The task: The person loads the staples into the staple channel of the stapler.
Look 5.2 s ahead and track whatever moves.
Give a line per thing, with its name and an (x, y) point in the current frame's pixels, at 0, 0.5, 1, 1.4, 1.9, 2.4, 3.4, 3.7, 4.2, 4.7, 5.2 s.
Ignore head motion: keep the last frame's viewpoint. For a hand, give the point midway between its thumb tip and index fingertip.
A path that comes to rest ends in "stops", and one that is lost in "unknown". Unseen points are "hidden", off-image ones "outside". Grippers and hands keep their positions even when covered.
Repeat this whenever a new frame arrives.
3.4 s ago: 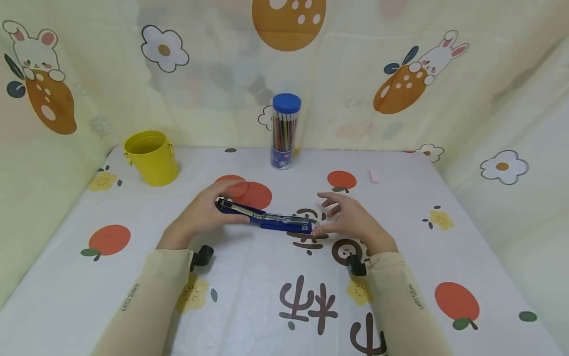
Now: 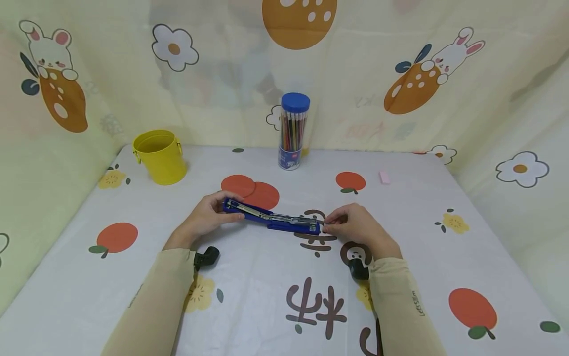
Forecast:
strip of silver staples: (324, 224) (323, 220) (317, 218) (304, 217) (299, 218) (298, 218) (300, 217) (316, 217) (324, 220) (313, 214) (298, 218)
right hand: (332, 226) (332, 221) (327, 217) (315, 218) (308, 221) (306, 220) (310, 217) (328, 216) (336, 219) (324, 213) (308, 219)

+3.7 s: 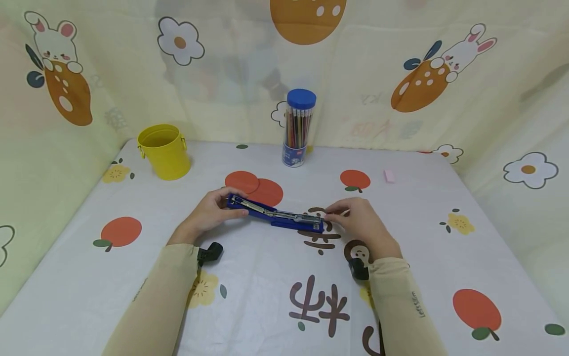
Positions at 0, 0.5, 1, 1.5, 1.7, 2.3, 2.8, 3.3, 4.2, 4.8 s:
strip of silver staples: (320, 216) (328, 218) (317, 212) (302, 216) (301, 216) (301, 217) (302, 217) (303, 218) hidden hidden
right hand: (333, 214) (340, 218) (328, 211) (312, 217) (311, 217) (310, 221) (314, 222) (313, 223) (322, 221) (323, 214)

